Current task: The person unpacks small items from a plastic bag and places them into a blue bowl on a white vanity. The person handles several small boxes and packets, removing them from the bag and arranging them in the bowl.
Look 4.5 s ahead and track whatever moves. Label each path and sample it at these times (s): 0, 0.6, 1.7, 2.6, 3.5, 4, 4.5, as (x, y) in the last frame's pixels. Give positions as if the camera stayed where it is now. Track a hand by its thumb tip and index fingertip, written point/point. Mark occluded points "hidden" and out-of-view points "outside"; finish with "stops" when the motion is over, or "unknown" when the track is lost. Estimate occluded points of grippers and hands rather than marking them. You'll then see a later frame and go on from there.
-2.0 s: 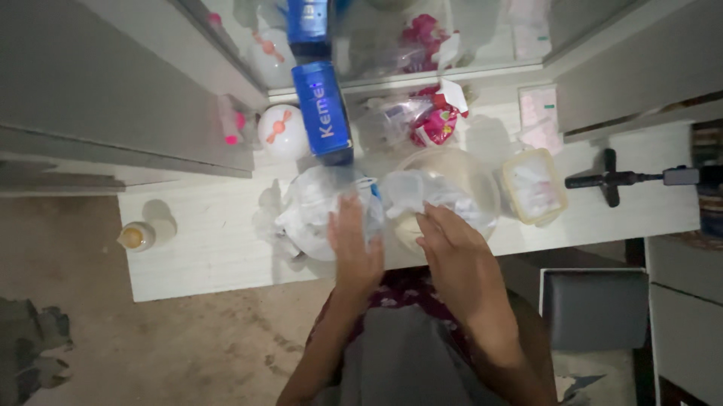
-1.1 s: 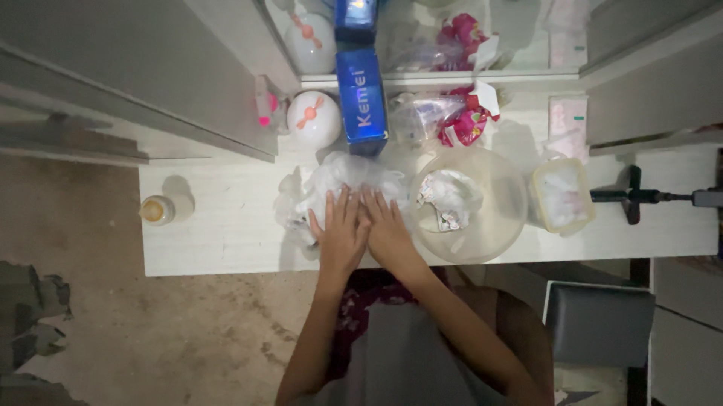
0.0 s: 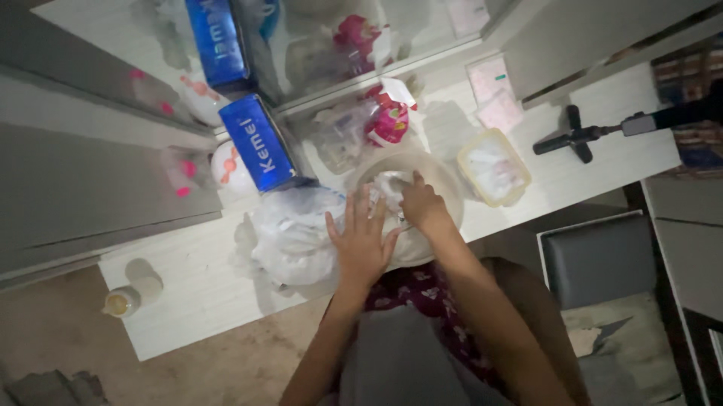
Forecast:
white plastic bag with yellow strip: (392, 192) (391, 198) (311, 206) (313, 214) (286, 210) stops
silver blister pack with black print: (399, 217) (399, 217) (399, 217) (399, 217) (400, 219) (395, 222) (414, 207)
crumpled silver blister pack: hidden hidden (362, 206) (362, 206) hidden hidden (389, 191)
left hand: (398, 229)/(381, 197) (399, 227)/(382, 196) (307, 247)/(297, 225) (306, 253)/(292, 228) (375, 221)/(373, 185) (372, 214)/(372, 183) (357, 219)/(354, 186)
right hand: (401, 206)/(406, 192) (400, 205)/(406, 202) (319, 253)/(315, 237) (322, 272)/(307, 245) (373, 214)/(387, 186) (371, 217)/(367, 194) (402, 199)/(394, 178)

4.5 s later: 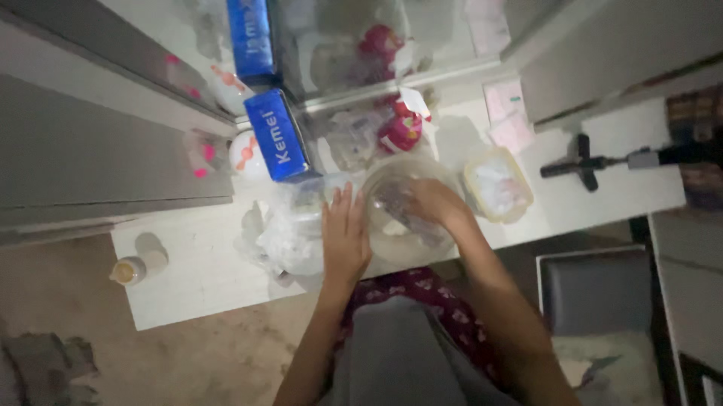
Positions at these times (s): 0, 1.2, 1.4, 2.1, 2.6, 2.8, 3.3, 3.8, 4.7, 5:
silver blister pack with black print: (416, 217) (334, 242) (308, 243) (323, 219) (335, 213) (339, 211) (344, 214) (386, 197) (373, 196) (373, 196)
crumpled silver blister pack: (393, 198) (318, 201) (314, 197) (302, 187) (295, 195) (298, 193) (307, 193) (333, 199) (395, 204) (395, 204)
green and white blister pack: hidden (325, 244) (330, 244) (321, 234) (315, 244) (317, 245) (321, 245) (327, 244) (335, 225) (336, 224)
left hand: (359, 221)/(359, 189) (289, 228)/(293, 215) (296, 222)/(304, 212) (302, 207)/(304, 189) (311, 218)/(303, 202) (312, 217)/(303, 199) (320, 216)/(314, 200) (338, 211)/(327, 190) (323, 205)/(312, 185) (322, 202)/(311, 181)
right hand: (405, 207)/(400, 186) (332, 218)/(335, 203) (310, 237)/(304, 212) (338, 232)/(338, 217) (357, 209)/(362, 196) (358, 209)/(363, 196) (359, 213)/(361, 202) (389, 220)/(394, 211) (367, 232)/(363, 224) (355, 239)/(353, 232)

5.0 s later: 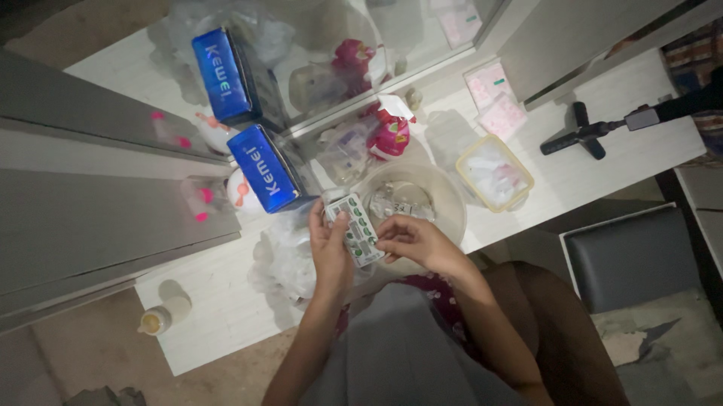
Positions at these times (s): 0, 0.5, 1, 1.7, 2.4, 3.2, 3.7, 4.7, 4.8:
white plastic bag with yellow strip: (294, 235) (294, 235) (294, 235) (294, 235) (294, 235) (288, 275) (289, 281) (276, 268) (281, 267)
green and white blister pack: (358, 231) (368, 229) (370, 228) (377, 226) (384, 225) stops
small white medicine packet: hidden (331, 215) (328, 216) (382, 219) (367, 226) (349, 233) stops
left hand: (342, 214)/(328, 195) (342, 222)/(328, 206) (341, 224)/(322, 207) (370, 233)/(368, 236) (331, 258)/(324, 240) (278, 292)/(270, 275) (274, 286)/(275, 276) (235, 279)/(215, 267) (274, 290)/(251, 272)
right hand: (380, 245)/(376, 239) (393, 229)/(388, 223) (397, 227)/(392, 220) (402, 211)/(392, 202) (355, 253)/(350, 239) (292, 266)/(284, 254) (296, 274)/(290, 270) (311, 267)/(308, 255) (308, 273)/(301, 260)

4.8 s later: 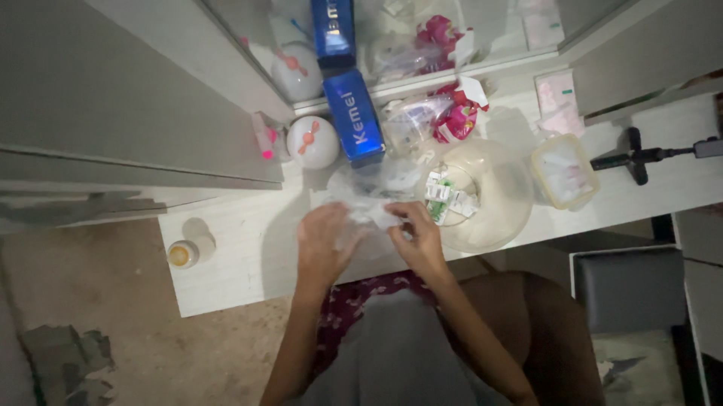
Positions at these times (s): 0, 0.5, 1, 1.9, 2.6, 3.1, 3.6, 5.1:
white plastic bag with yellow strip: (364, 214) (362, 218) (364, 223) (366, 226) (364, 236) (365, 225) (349, 219) (380, 253)
yellow medicine strip: hidden hidden hidden (367, 210) (375, 224) (370, 210) (362, 215) hidden
left hand: (362, 234)/(344, 211) (325, 208)/(315, 206) (355, 221)/(341, 219) (344, 239)/(351, 208) (338, 231)/(339, 201) (340, 229)/(338, 200) (309, 229)/(312, 212) (360, 219)/(366, 206)
right hand: (394, 224)/(390, 210) (397, 226)/(400, 213) (363, 241)/(368, 235) (371, 241)/(359, 221) (397, 220)/(392, 221) (389, 236)/(380, 222) (384, 245)/(389, 230) (424, 204)/(412, 203)

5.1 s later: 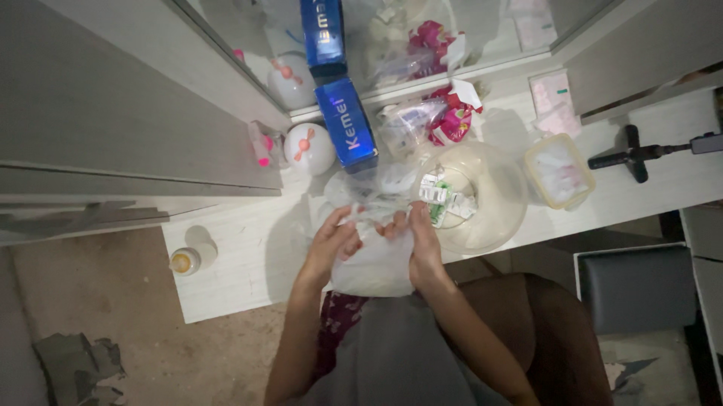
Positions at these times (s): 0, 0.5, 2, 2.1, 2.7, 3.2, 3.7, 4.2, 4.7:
white plastic bag with yellow strip: (373, 257) (370, 259) (379, 245) (379, 238) (404, 199) (471, 191) (454, 196) stops
left hand: (353, 224)/(359, 211) (372, 232)/(374, 214) (373, 236)/(373, 230) (360, 238)/(370, 233) (394, 225)/(392, 204) (481, 210)/(490, 191) (412, 202)/(413, 187) (353, 227)/(348, 220) (354, 239)/(351, 232)
right hand: (415, 207)/(404, 206) (372, 247)/(359, 220) (388, 218)/(391, 210) (402, 211)/(405, 204) (419, 230)/(442, 192) (500, 214)/(518, 188) (449, 213)/(453, 188) (380, 232)/(378, 225) (371, 232)/(374, 222)

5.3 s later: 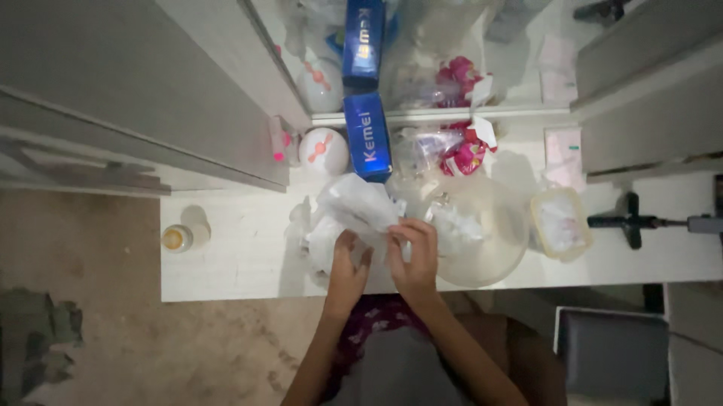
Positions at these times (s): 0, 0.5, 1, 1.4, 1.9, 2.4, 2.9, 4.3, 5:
white plastic bag with silver packets: (364, 205) (368, 230) (363, 228) (362, 227) (359, 222) (358, 221) (355, 224) (358, 230) (356, 234)
left hand: (369, 249)/(352, 228) (322, 259)/(311, 243) (358, 257)/(359, 233) (363, 257)/(358, 229) (352, 260)/(350, 251) (341, 260)/(345, 246) (327, 248)/(324, 234) (333, 267)/(327, 239) (326, 257)/(324, 250)
right hand: (392, 235)/(396, 227) (360, 275)/(354, 264) (384, 265)/(377, 242) (383, 263)/(379, 246) (374, 261)/(378, 246) (374, 266)/(372, 243) (368, 276)/(370, 256) (367, 267)/(364, 237) (362, 261)/(365, 241)

